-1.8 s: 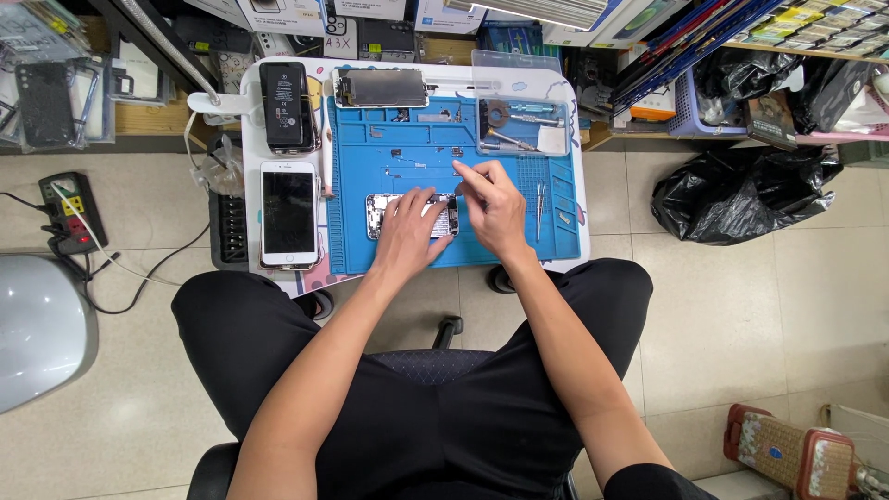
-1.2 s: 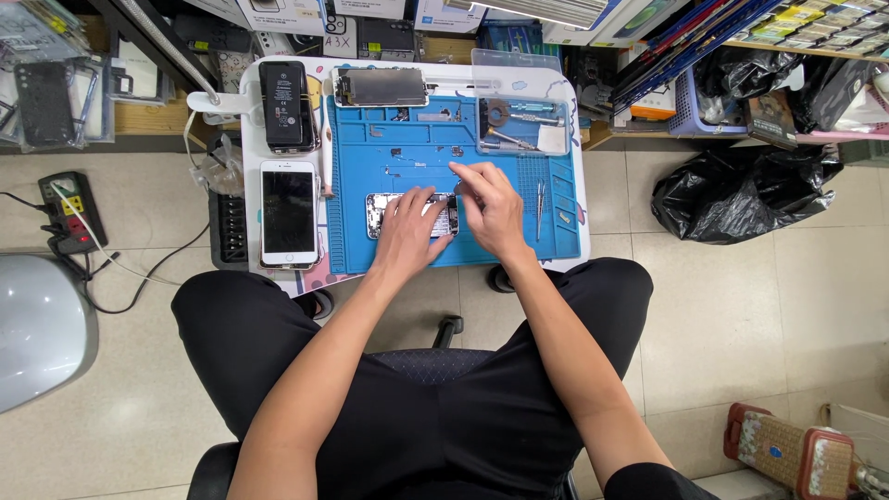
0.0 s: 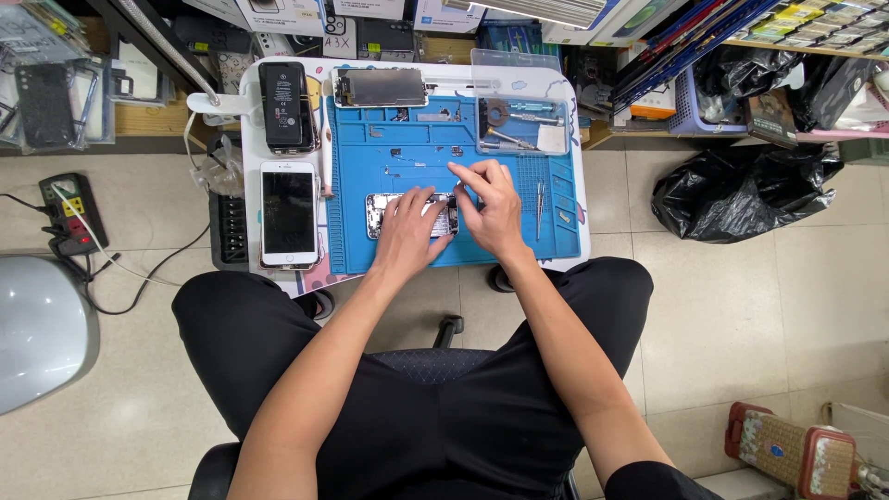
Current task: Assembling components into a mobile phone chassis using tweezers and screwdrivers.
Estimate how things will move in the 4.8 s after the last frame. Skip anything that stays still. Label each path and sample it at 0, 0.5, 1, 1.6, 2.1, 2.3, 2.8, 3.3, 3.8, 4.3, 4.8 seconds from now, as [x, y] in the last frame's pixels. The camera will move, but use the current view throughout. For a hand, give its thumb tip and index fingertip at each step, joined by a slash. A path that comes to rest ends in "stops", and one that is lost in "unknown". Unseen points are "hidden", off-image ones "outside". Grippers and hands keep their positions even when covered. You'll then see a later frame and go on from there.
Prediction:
silver precision screwdriver: [460, 186] [460, 186] [463, 185] [460, 184] [465, 179] [465, 180] [467, 180] [472, 182] [471, 182] [491, 172] [555, 142]
left hand: [448, 238]/[442, 204] [448, 238]/[443, 204] [449, 237]/[442, 203] [449, 237]/[442, 203] [448, 235]/[442, 202] [448, 235]/[442, 201] [449, 236]/[443, 200] [442, 217]/[439, 195] [441, 210]/[440, 207] stops
right hand: [459, 185]/[446, 167] [461, 184]/[447, 167] [462, 180]/[450, 163] [458, 185]/[446, 162] [462, 190]/[462, 148] [462, 190]/[460, 150] [463, 188]/[462, 149] [466, 189]/[485, 144] [460, 195]/[479, 150] [475, 181]/[502, 138] [546, 126]/[561, 134]

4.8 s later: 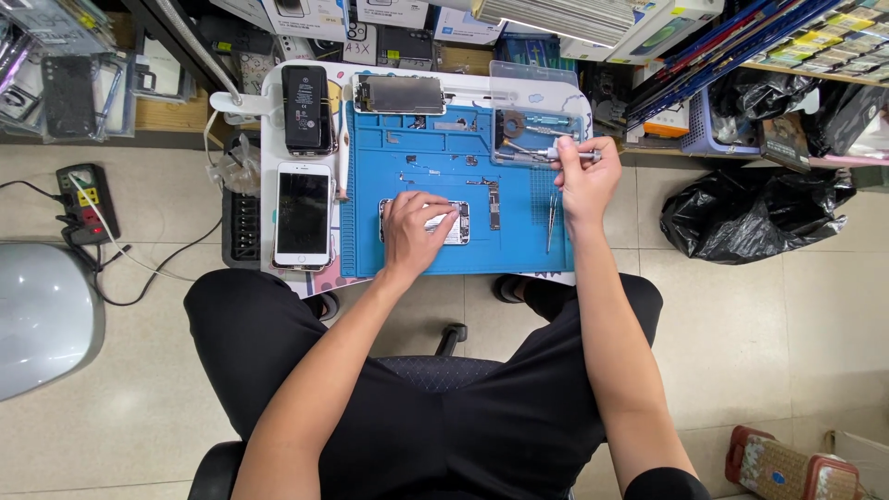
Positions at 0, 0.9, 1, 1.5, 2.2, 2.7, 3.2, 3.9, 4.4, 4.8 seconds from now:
silver precision screwdriver: [572, 154] [553, 146] stops
metal tweezers: [550, 222] [550, 222] [550, 222] [554, 222] [522, 228] [530, 212] [528, 208] [516, 213] stops
right hand: [562, 138]/[577, 146] [539, 148]/[542, 139] [541, 147]/[542, 139] [549, 209]/[555, 208] [515, 219]/[517, 190] [493, 208]/[478, 205] [496, 203]/[496, 199] [482, 211]/[479, 211] stops

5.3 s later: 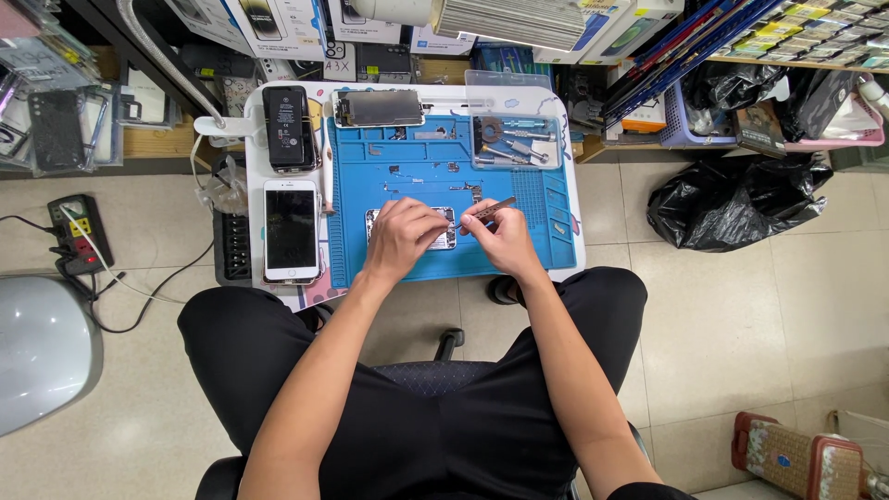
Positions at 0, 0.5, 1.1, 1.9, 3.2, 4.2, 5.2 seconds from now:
metal tweezers: [488, 210] [488, 211] [487, 211] [524, 192] [536, 198] [524, 198] [523, 198]
left hand: [443, 224]/[445, 226] [443, 225]/[444, 225] [443, 225]/[445, 225] [428, 225]/[423, 211] [427, 232]/[421, 213] stops
right hand: [464, 218]/[461, 222] [465, 217]/[462, 220] [462, 216]/[459, 220] [505, 188]/[502, 189] [519, 196]/[518, 194] [505, 196]/[506, 193] [504, 196]/[504, 194]

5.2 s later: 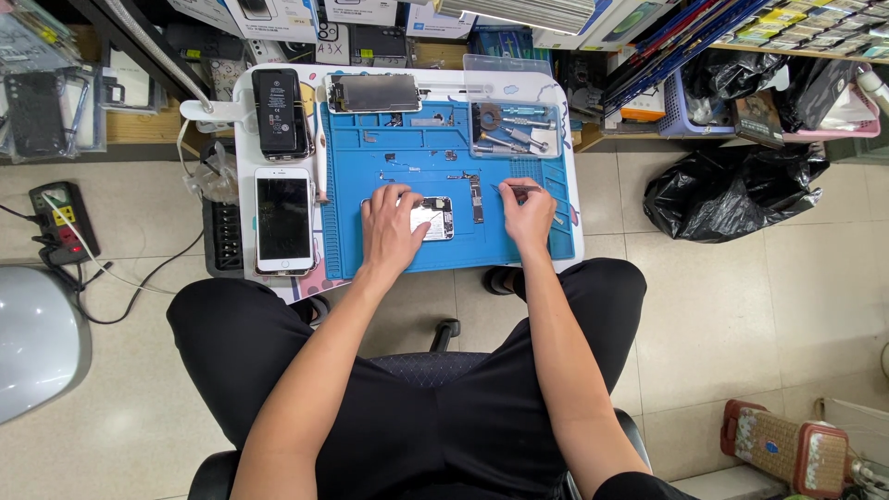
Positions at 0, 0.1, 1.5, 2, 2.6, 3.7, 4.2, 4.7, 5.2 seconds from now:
metal tweezers: [522, 189] [522, 189] [475, 220] [509, 206] [500, 196] [543, 142] [540, 145] [531, 151] [525, 155]
small black phone speaker module: hidden hidden [449, 199] [446, 197] [455, 208] [510, 163] [505, 164] [505, 175] [502, 177]
left hand: [426, 225]/[421, 202] [426, 224]/[421, 202] [447, 227]/[444, 205] [442, 215]/[442, 202] [447, 224]/[450, 211] [431, 226]/[432, 208] stops
right hand: [503, 187]/[503, 185] [504, 185]/[505, 183] [444, 206]/[465, 207] [495, 172]/[487, 184] [463, 197]/[476, 189] [522, 147]/[538, 136] [516, 151]/[528, 138] [514, 161]/[521, 147] [511, 161]/[517, 154]

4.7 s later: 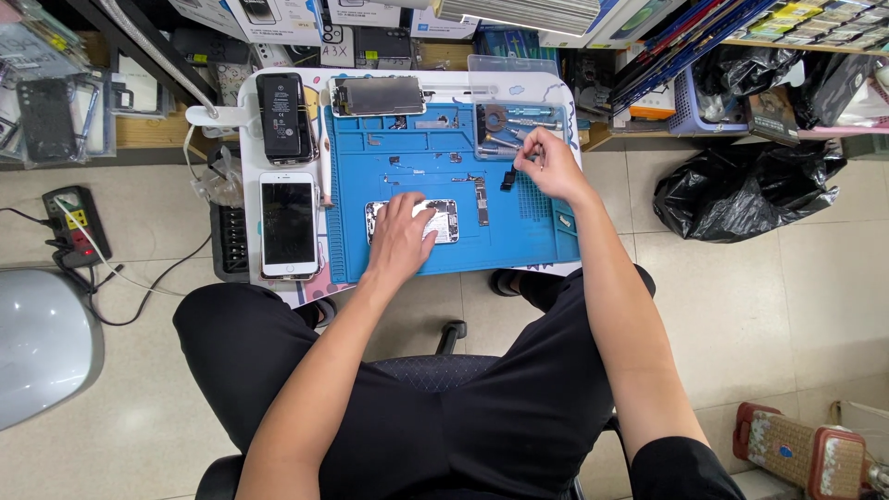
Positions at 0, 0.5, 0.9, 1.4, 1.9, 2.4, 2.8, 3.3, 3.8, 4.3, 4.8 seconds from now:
metal tweezers: [535, 154] [529, 158] [526, 161] [524, 163] [528, 163] [521, 176] stops
right hand: [518, 164]/[524, 150] [514, 164]/[520, 157] [515, 165]/[517, 160] [517, 170]/[515, 163] [521, 173]/[518, 164] [512, 197]/[516, 175] stops

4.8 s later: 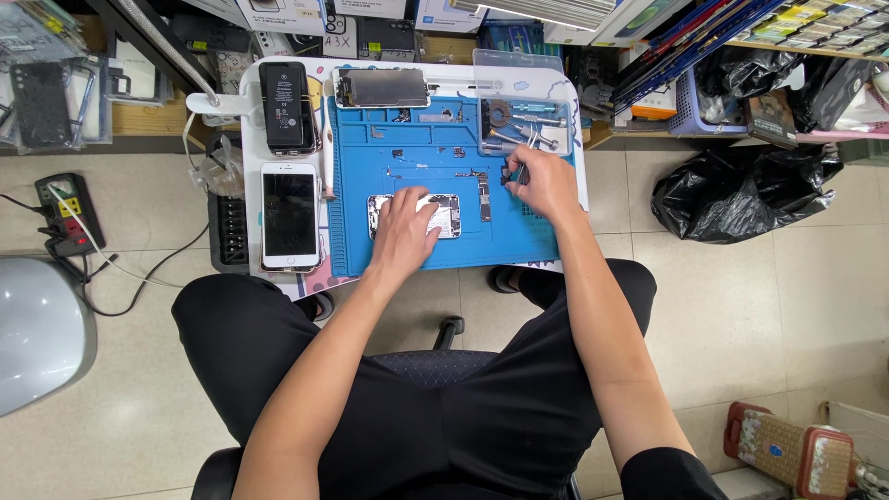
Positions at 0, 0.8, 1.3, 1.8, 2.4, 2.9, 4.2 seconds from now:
metal tweezers: [521, 171] [522, 171] [572, 173] [528, 201] [524, 193] stops
right hand: [511, 189]/[516, 173] [510, 185]/[516, 170] [563, 157]/[543, 161] [511, 202]/[513, 196] [506, 188]/[509, 189] stops

